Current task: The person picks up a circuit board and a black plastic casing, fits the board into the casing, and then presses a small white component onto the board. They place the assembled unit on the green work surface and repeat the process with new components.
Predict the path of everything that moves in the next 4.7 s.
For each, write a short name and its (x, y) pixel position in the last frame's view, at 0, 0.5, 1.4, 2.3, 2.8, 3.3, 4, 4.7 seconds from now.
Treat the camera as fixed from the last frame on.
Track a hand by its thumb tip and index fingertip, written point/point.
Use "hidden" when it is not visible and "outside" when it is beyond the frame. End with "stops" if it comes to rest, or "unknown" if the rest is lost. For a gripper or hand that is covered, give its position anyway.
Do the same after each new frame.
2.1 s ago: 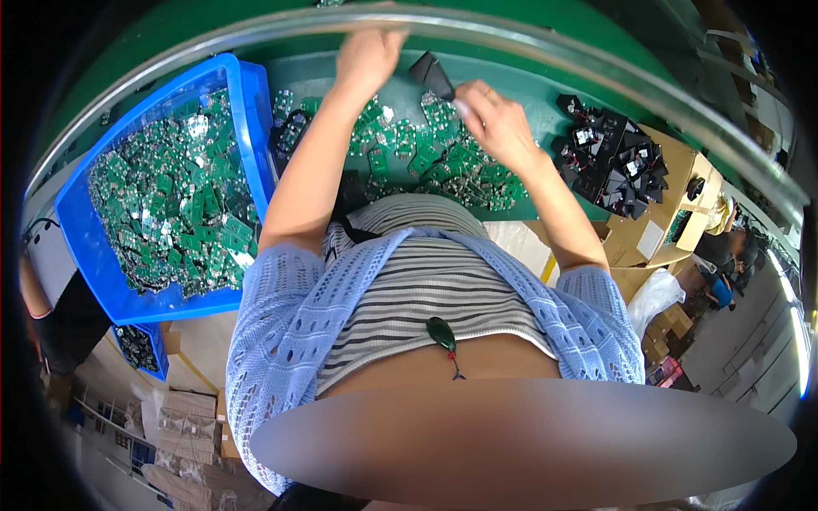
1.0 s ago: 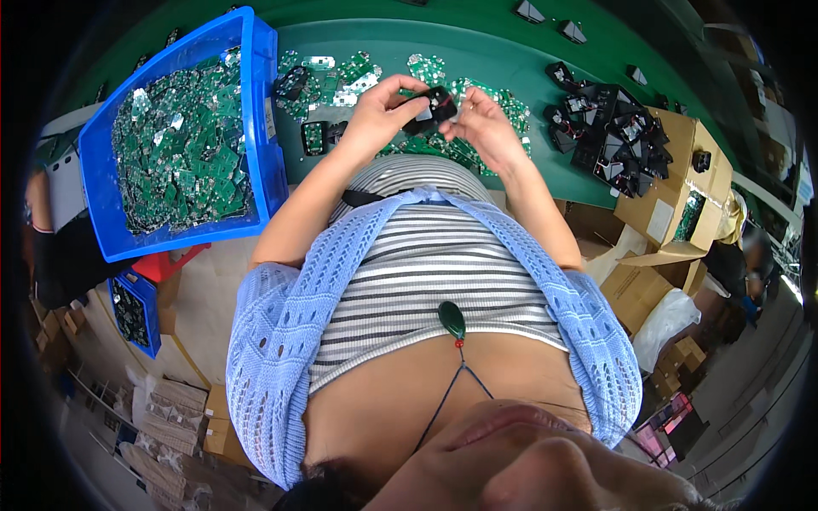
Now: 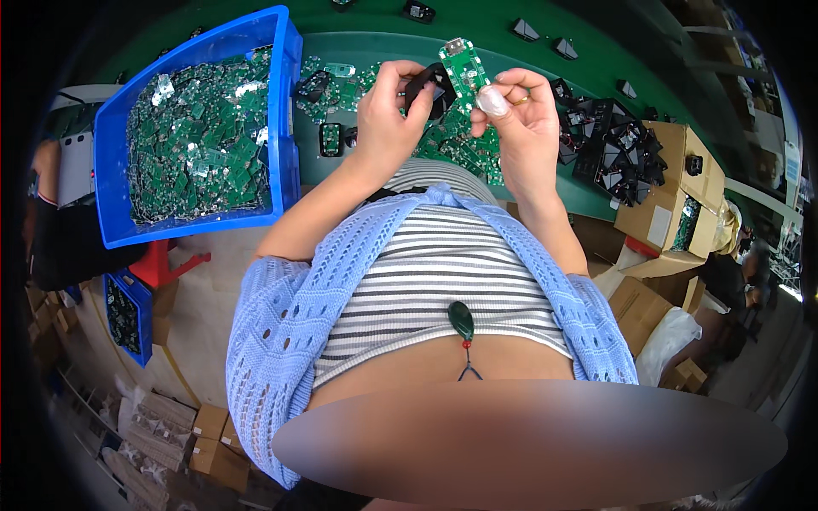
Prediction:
black plastic casing: (431, 91) (442, 94) (438, 82) (439, 92) (434, 80) (434, 80) (441, 78) (443, 77)
green circuit board: (464, 70) (455, 91) (451, 72) (461, 92) (458, 67) (459, 65) (462, 63) (466, 65)
left hand: (432, 83)/(420, 70) (439, 90)/(437, 75) (455, 99)/(453, 84) (455, 87)/(448, 69) (453, 83)/(444, 49) stops
right hand: (488, 94)/(502, 75) (473, 107)/(487, 91) (478, 104)/(476, 92) (476, 89)/(479, 80) (486, 103)/(479, 90) (490, 108)/(483, 94) (489, 100)/(485, 90) (471, 86)/(483, 63)

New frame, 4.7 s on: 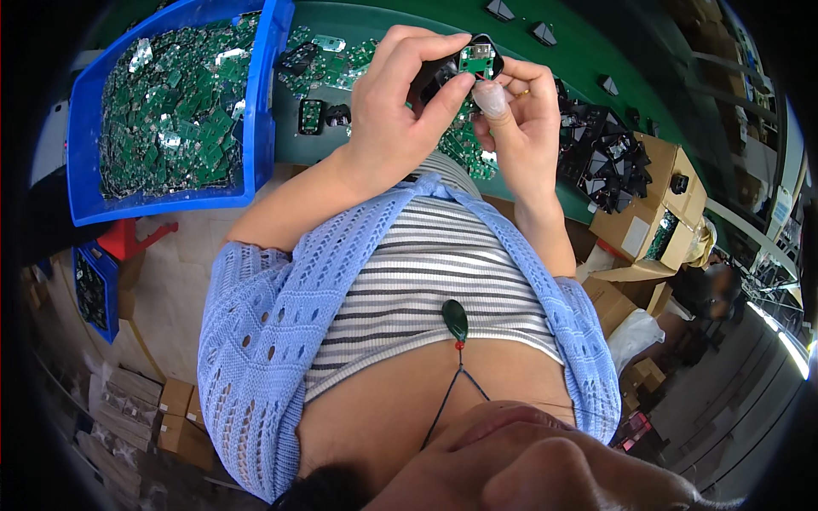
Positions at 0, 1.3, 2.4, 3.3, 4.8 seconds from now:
black plastic casing: (450, 70) (439, 77) (350, 14) hidden outside
green circuit board: (477, 61) (457, 71) (350, 14) hidden outside
black plastic casing: hidden hidden outside (385, 70) (418, 66)
left hand: (466, 77)/(463, 43) (449, 97)/(435, 64) (350, 24)/(346, 20) (389, 69)/(392, 73) (414, 64)/(415, 62)
right hand: (479, 85)/(494, 60) (464, 92)/(474, 85) outside (437, 71)/(450, 61) (451, 97)/(475, 65)

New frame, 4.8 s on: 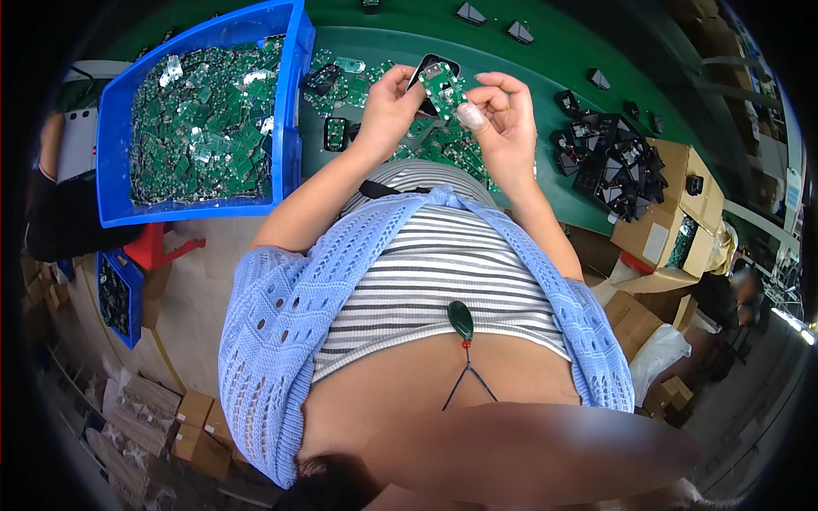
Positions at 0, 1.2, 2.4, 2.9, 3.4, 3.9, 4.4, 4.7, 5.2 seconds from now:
green circuit board: (445, 91) (455, 73) (449, 72) (458, 89) (456, 63) (458, 62) (455, 57) (459, 61) (452, 69)
left hand: (427, 80)/(428, 78) (454, 97)/(462, 83) (448, 78)/(451, 65) (457, 85)/(456, 69) (446, 72)/(441, 49) (448, 70)/(445, 46) (445, 69)/(442, 46) (450, 71)/(446, 48) (430, 60)/(430, 37)
right hand: (462, 107)/(482, 76) (479, 100)/(482, 92) (481, 76)/(483, 71) (483, 85)/(485, 77) (483, 100)/(479, 85) (481, 96)/(478, 84) (468, 94)/(472, 68) (455, 87)/(473, 56) (468, 87)/(482, 62)

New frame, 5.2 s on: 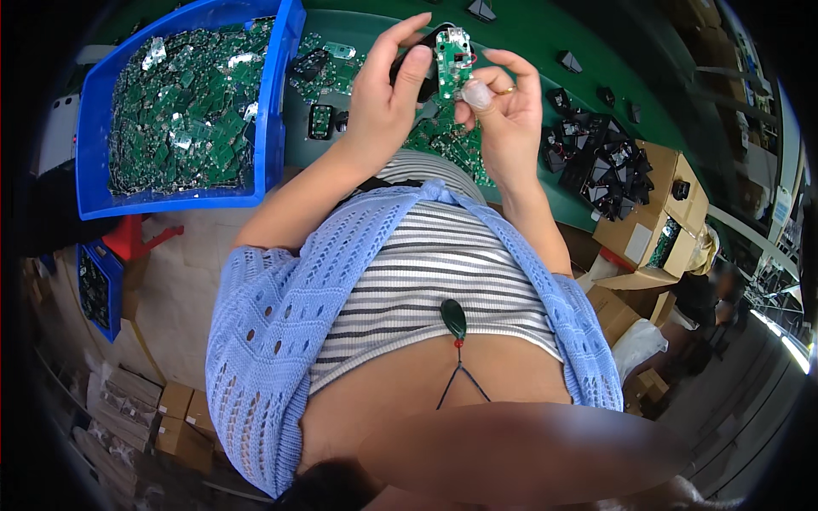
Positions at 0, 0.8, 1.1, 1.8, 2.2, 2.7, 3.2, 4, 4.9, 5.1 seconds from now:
black plastic casing: (422, 64) (438, 82) (444, 73) (400, 32) (369, 3) (381, 5) outside hidden outside outside
green circuit board: (452, 63) (462, 81) (447, 70) (400, 33) (371, 2) (384, 5) outside hidden outside outside
black plastic casing: outside outside outside outside outside outside outside (387, 23) (446, 89) (453, 118)
green circuit board: hidden hidden hidden hidden hidden hidden hidden (434, 78) (495, 81) (487, 85)
left hand: (431, 53)/(433, 28) (442, 84)/(435, 69) (447, 89)/(433, 64) (394, 37)/(389, 27) outside/(360, 4) outside/(372, 6) outside (383, 51)/(378, 50) (419, 71)/(400, 59) (425, 63)/(403, 51)
right hand: (468, 83)/(483, 57) (464, 94)/(472, 89) (454, 84)/(461, 81) (462, 14)/(471, 8) (408, 11)/outside outside outside (445, 72)/(450, 62) (492, 100)/(484, 83) (488, 111)/(471, 89)

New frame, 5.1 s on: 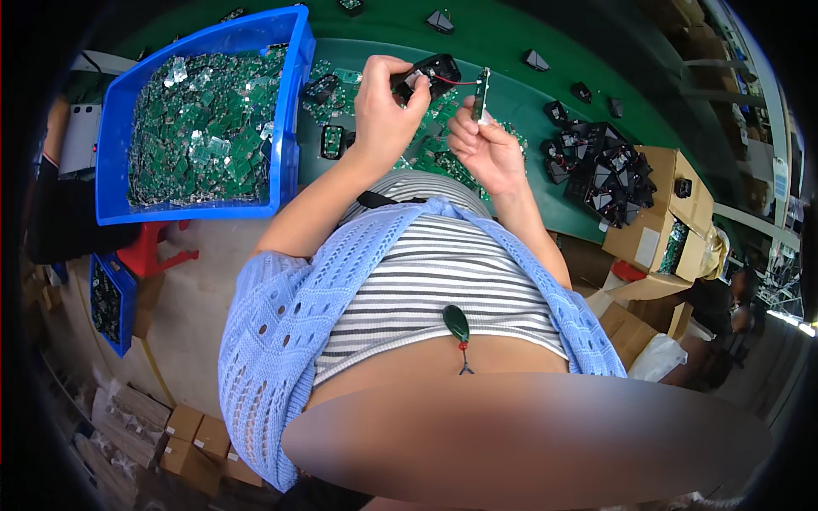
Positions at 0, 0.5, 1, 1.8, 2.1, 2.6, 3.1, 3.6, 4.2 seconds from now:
black plastic casing: (431, 78) (436, 80) (434, 77) (436, 74) (438, 84) (440, 96) (438, 96) (436, 95) (425, 86)
green circuit board: (482, 95) (475, 94) (491, 86) (471, 88) (463, 92) (449, 94) (454, 84) (462, 102) (451, 75)
left hand: (425, 78)/(405, 68) (430, 82)/(414, 69) (429, 81)/(412, 68) (430, 74)/(413, 63) (450, 90)/(431, 81) (449, 100)/(442, 81) (453, 99)/(455, 90) (455, 96)/(454, 88) (445, 83)/(437, 59)
right hand: (485, 118)/(468, 99) (482, 110)/(470, 97) (495, 108)/(479, 94) (481, 107)/(469, 97) (476, 102)/(477, 95) (468, 103)/(475, 91) (474, 105)/(475, 96) (476, 96)/(479, 88) (478, 108)/(473, 95)

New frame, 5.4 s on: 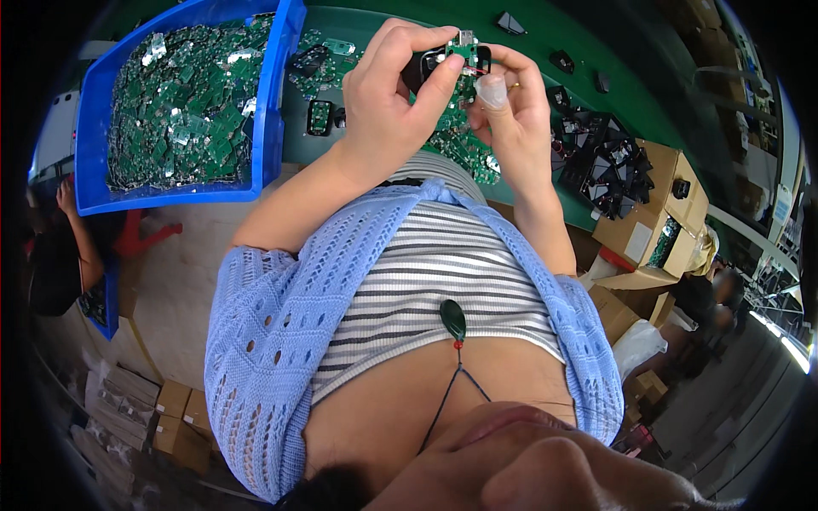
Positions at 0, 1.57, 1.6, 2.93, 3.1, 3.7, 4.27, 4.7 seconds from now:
black plastic casing: (441, 65) (446, 79) (444, 80) (435, 63) (429, 64) (441, 61) (438, 57) (431, 10)
green circuit board: (464, 59) (427, 95) (419, 102) (445, 60) (447, 62) (443, 56) (441, 50) (435, 9)
left hand: (455, 63)/(449, 39) (438, 72)/(446, 62) (440, 75)/(447, 65) (434, 72)/(423, 49) (439, 71)/(419, 50) (437, 66)/(425, 45) (433, 58)/(421, 45) outside
right hand: (482, 78)/(486, 52) (454, 114)/(475, 96) (450, 119)/(470, 100) (450, 71)/(456, 64) (449, 74)/(456, 67) (452, 70)/(461, 50) (444, 49)/(457, 32) (469, 61)/(468, 60)

